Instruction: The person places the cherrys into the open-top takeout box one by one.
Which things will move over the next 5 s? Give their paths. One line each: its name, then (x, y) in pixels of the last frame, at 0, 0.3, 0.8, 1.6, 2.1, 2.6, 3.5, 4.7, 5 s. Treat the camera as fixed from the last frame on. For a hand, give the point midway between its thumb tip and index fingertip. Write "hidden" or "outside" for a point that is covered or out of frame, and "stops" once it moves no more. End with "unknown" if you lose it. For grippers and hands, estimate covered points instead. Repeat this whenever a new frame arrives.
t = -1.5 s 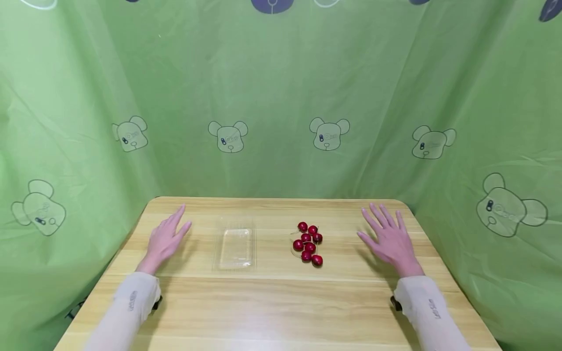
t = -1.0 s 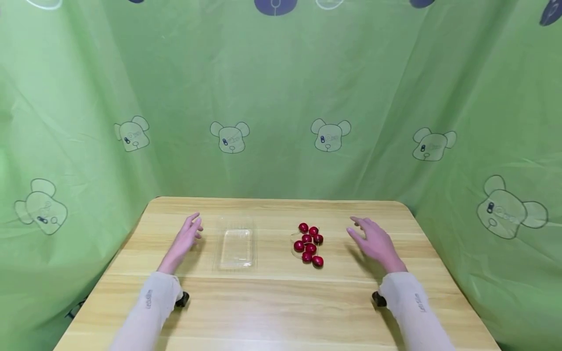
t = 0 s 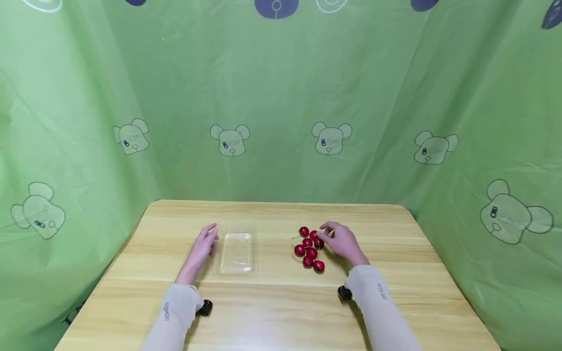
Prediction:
red cherry: (319, 244) (319, 244) (318, 243) (318, 241) (317, 236) (307, 231) (279, 227) (253, 228) (251, 228)
right hand: (332, 231) (331, 232) (331, 232) (331, 229) (331, 225) (324, 219) (299, 215) (273, 219) (271, 220)

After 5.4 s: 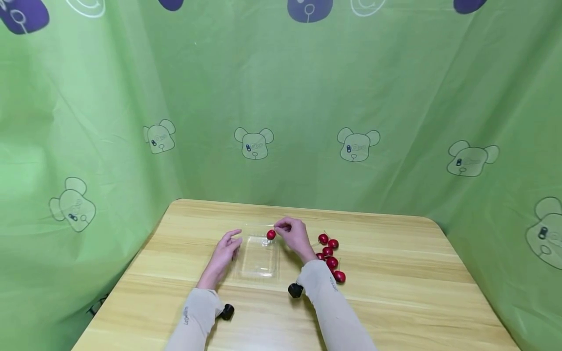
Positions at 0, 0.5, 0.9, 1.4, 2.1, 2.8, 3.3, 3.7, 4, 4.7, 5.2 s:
right hand: (289, 227) (288, 229) (288, 229) (289, 230) (295, 226) (333, 224) (340, 225) (337, 227) (336, 228) (336, 231) (337, 235)

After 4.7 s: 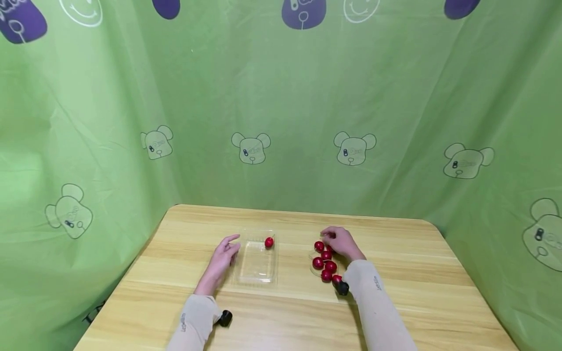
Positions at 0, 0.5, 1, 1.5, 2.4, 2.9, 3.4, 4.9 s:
red cherry: (328, 250) (330, 251) (330, 249) (324, 245) (311, 240) (302, 240) (287, 238) (268, 246)
right hand: (334, 235) (335, 239) (336, 236) (338, 229) (330, 226) (321, 225) (306, 223) (289, 236)

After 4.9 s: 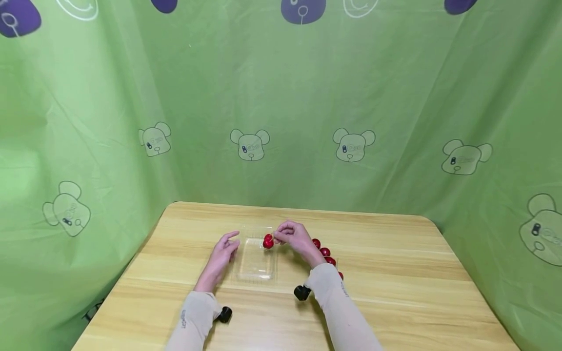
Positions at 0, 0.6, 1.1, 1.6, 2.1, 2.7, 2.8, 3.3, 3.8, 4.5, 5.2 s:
red cherry: (341, 275) (341, 275) (341, 275) (341, 275) (341, 275) (341, 275) (341, 275) (341, 275) (338, 278) (333, 272) (325, 265)
right hand: (289, 233) (290, 236) (291, 236) (291, 237) (303, 229) (342, 237) (346, 241) (350, 255) (352, 259) (357, 257) (347, 251)

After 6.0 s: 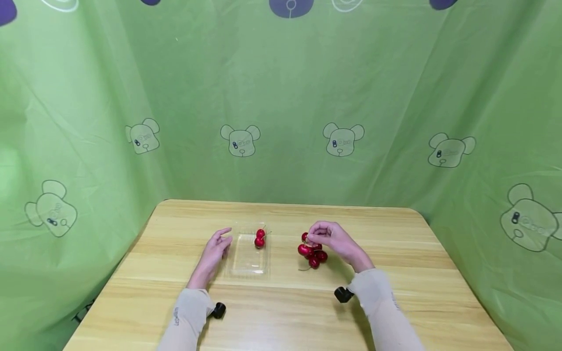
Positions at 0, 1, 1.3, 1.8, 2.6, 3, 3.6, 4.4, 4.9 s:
red cherry: (304, 250) (268, 244) (263, 244) (261, 245) (261, 249) stops
right hand: (321, 236) (288, 230) (283, 231) (285, 233) (283, 238) (285, 238) (308, 227) (334, 245) (335, 247)

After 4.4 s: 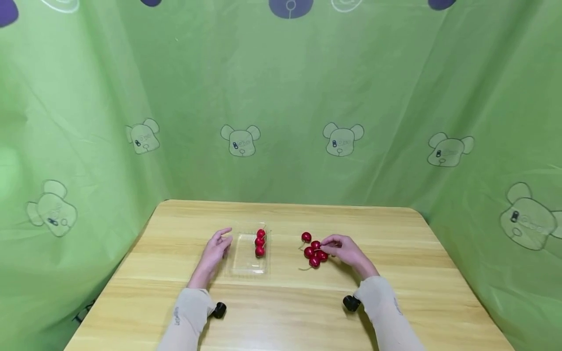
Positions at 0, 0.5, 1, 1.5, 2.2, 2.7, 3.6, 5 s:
red cherry: (309, 253) (310, 252) (310, 253) (310, 250) (300, 242) (289, 241) (268, 247) (259, 256)
right hand: (334, 245) (335, 247) (335, 248) (332, 244) (324, 238) (313, 236) (291, 243) (280, 251)

